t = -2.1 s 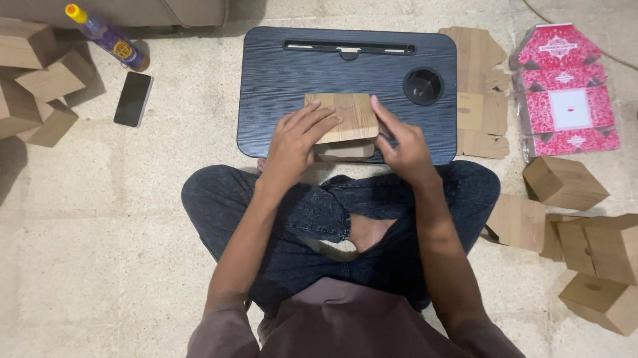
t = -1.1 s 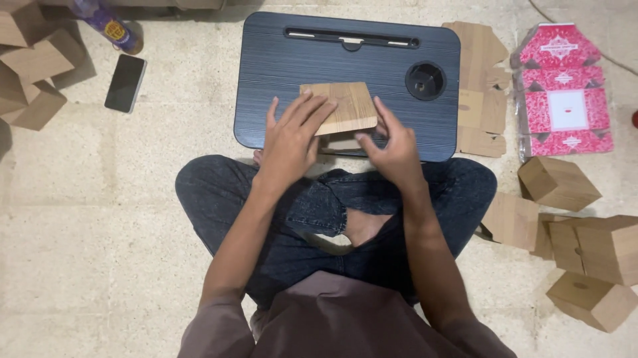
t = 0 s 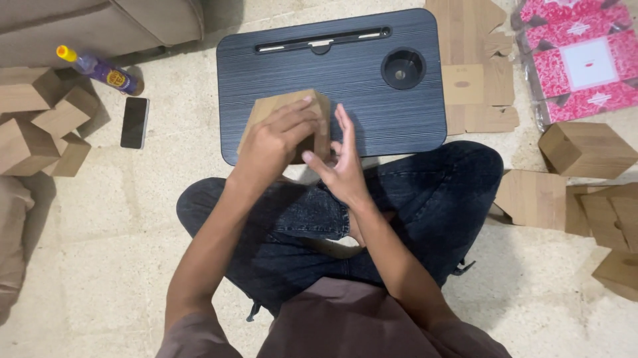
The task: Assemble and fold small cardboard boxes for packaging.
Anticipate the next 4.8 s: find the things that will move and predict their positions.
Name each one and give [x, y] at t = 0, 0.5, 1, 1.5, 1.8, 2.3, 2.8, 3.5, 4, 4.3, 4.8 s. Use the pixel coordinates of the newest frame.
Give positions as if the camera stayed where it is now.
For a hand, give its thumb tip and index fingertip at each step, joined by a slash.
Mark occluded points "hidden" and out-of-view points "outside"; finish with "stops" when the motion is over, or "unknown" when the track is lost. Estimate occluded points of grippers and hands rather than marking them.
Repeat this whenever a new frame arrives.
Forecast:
wood-grain cardboard box: [287, 124] [297, 136] [286, 144] [289, 139] [294, 131] [322, 104] [332, 104] [330, 103] [334, 101] [335, 103] [343, 115]
left hand: [314, 125]/[322, 128] [316, 130]/[331, 126] [323, 145]/[330, 142] [334, 149]/[337, 144] [351, 153]/[358, 145] [296, 121]/[306, 95] [327, 135]/[314, 93] [318, 132]/[330, 115] [328, 136]/[303, 99] [296, 117]/[292, 105] [330, 127]/[318, 117]
right hand: [306, 153]/[342, 103] [327, 147]/[344, 107] [342, 156]/[356, 107] [340, 158]/[355, 104] [332, 162]/[354, 105] [354, 106]/[359, 76] [352, 131]/[353, 95] [355, 128]/[344, 110] [348, 137]/[348, 103] [359, 122]/[389, 79] [353, 130]/[374, 85]

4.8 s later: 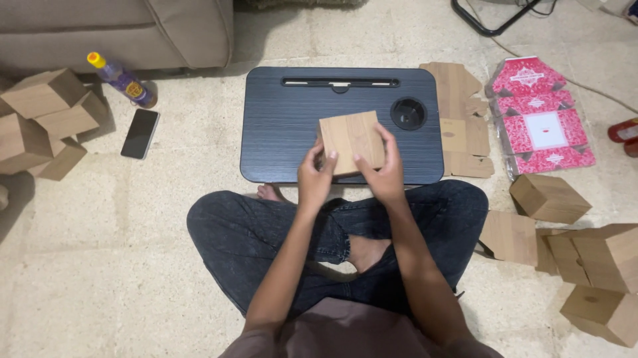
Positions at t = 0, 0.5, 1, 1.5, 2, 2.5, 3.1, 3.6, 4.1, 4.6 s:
wood-grain cardboard box: [352, 142] [424, 199] [568, 259] outside outside outside stops
flat die-cut cardboard box blank: [463, 121] [463, 121] [463, 121] [463, 121] [463, 121] [463, 121] [470, 122] [473, 121] [475, 124] [475, 127]
left hand: [337, 152]/[324, 144] [391, 200]/[379, 174] [520, 280]/[517, 261] [500, 303]/[506, 289] [499, 302]/[506, 289] [475, 298]/[483, 284] [402, 260]/[413, 251] [399, 267]/[408, 263] [400, 266]/[409, 261] [398, 271]/[406, 266]
right hand: [357, 157]/[378, 121] [421, 218]/[448, 190] [574, 275]/[595, 276] outside outside [627, 215]/outside [469, 182]/[457, 151] [476, 164]/[472, 160] [464, 186]/[462, 170] [463, 184]/[462, 168]

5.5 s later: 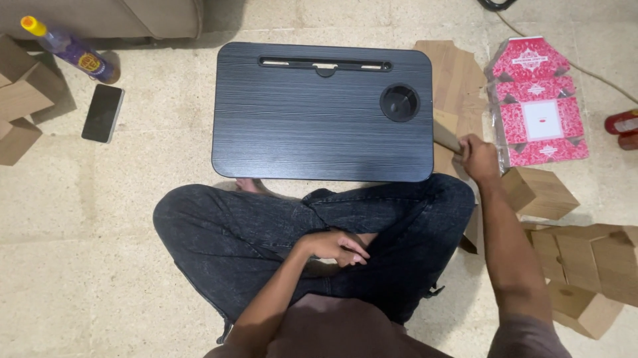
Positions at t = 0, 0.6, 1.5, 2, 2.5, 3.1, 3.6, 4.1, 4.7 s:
flat die-cut cardboard box blank: [457, 107] [457, 108] [380, 91] [327, 151] [333, 156] [342, 158] [337, 143] [337, 154] [338, 154]
left hand: [359, 262]/[367, 257] [446, 213]/[453, 184] [329, 93]/[323, 78] [296, 134]/[294, 121] [301, 137]/[297, 120] [316, 91]/[306, 66] [310, 86]/[300, 82] [301, 129]/[321, 109] [326, 169]/[317, 100]
right hand: [461, 141]/[464, 144] [504, 123]/[505, 125] [434, 171]/[429, 171] [380, 165]/[388, 169] [358, 100]/[368, 74] [362, 90]/[367, 73] [376, 78]/[377, 79] [355, 143]/[336, 109] [349, 126]/[363, 92]

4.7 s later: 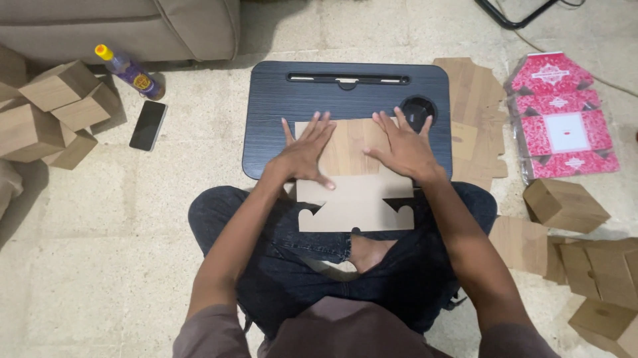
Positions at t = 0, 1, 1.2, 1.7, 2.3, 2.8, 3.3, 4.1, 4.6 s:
flat die-cut cardboard box blank: [354, 175] [353, 133] [348, 139] [342, 152] [340, 179] [333, 184] [348, 162] [341, 153] [347, 165]
left hand: [342, 189]/[334, 125] [316, 135]/[317, 108] [319, 110]/[314, 99] [312, 117]/[308, 106] [297, 151]/[308, 155] [302, 156]/[315, 150] [347, 153]/[349, 117] [295, 160]/[320, 114] [317, 141]/[317, 113]
right hand: [364, 149]/[377, 117] [382, 82]/[385, 86] [378, 116]/[389, 95] [374, 141]/[381, 118] [388, 143]/[371, 143] [336, 183]/[336, 152] [351, 152]/[345, 117] [399, 154]/[388, 112] [382, 133]/[379, 129]

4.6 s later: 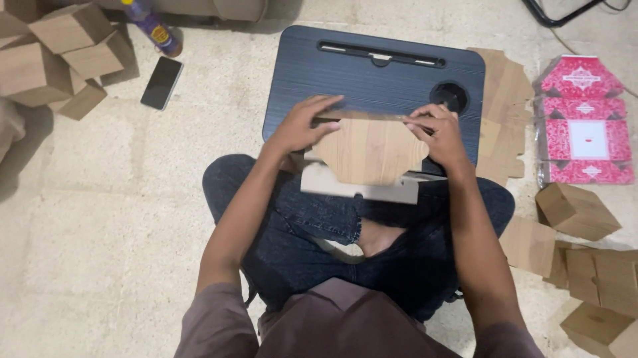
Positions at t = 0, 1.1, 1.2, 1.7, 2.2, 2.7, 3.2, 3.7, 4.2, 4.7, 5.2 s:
flat die-cut cardboard box blank: [367, 154] [393, 139] [401, 141] [378, 154] [352, 149] [367, 153] [370, 156] [370, 161] [374, 162] [360, 108] [371, 137]
left hand: [342, 126]/[345, 97] [301, 149]/[280, 136] [301, 159]/[285, 149] [332, 116]/[315, 109] [326, 102]/[338, 86] [358, 86]/[365, 75] [357, 115]/[366, 98] [344, 128]/[367, 94] [371, 103]/[362, 101] [299, 82]/[293, 73] [308, 156]/[300, 144]
right hand: [406, 126]/[404, 121] [449, 143]/[445, 145] [459, 158]/[452, 161] [372, 204]/[369, 208] [359, 167]/[369, 120] [385, 92]/[386, 78] [389, 123]/[380, 95] [387, 124]/[383, 94] [405, 122]/[419, 81] [467, 124]/[496, 88] [340, 186]/[343, 151]

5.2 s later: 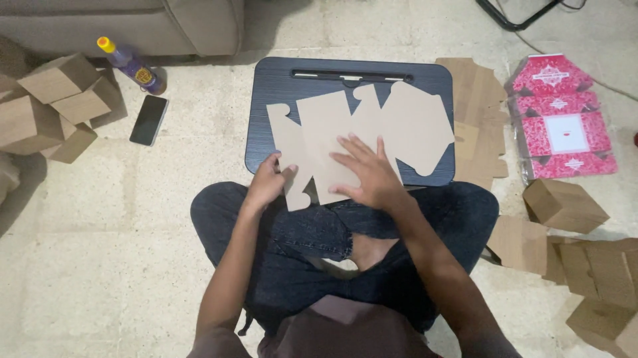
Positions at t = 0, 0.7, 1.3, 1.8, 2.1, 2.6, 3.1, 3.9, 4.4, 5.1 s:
flat die-cut cardboard box blank: [354, 141] [351, 150] [364, 153] [361, 142] [353, 142] [349, 140] [355, 138] [355, 141] [352, 153] [330, 142]
left hand: [296, 165]/[288, 155] [279, 141]/[281, 121] [292, 140]/[301, 132] [289, 147]/[292, 130] [298, 125]/[287, 113] [303, 116]/[310, 93] [309, 147]/[321, 117] [338, 143]/[347, 95] [323, 116]/[329, 92] [340, 110]/[358, 69]
right hand: [329, 191]/[329, 157] [331, 136]/[317, 104] [306, 137]/[295, 123] [313, 133]/[299, 125] [336, 123]/[330, 87] [338, 111]/[333, 90] [337, 147]/[323, 113] [366, 110]/[358, 71] [364, 125]/[360, 105] [356, 126]/[360, 111]

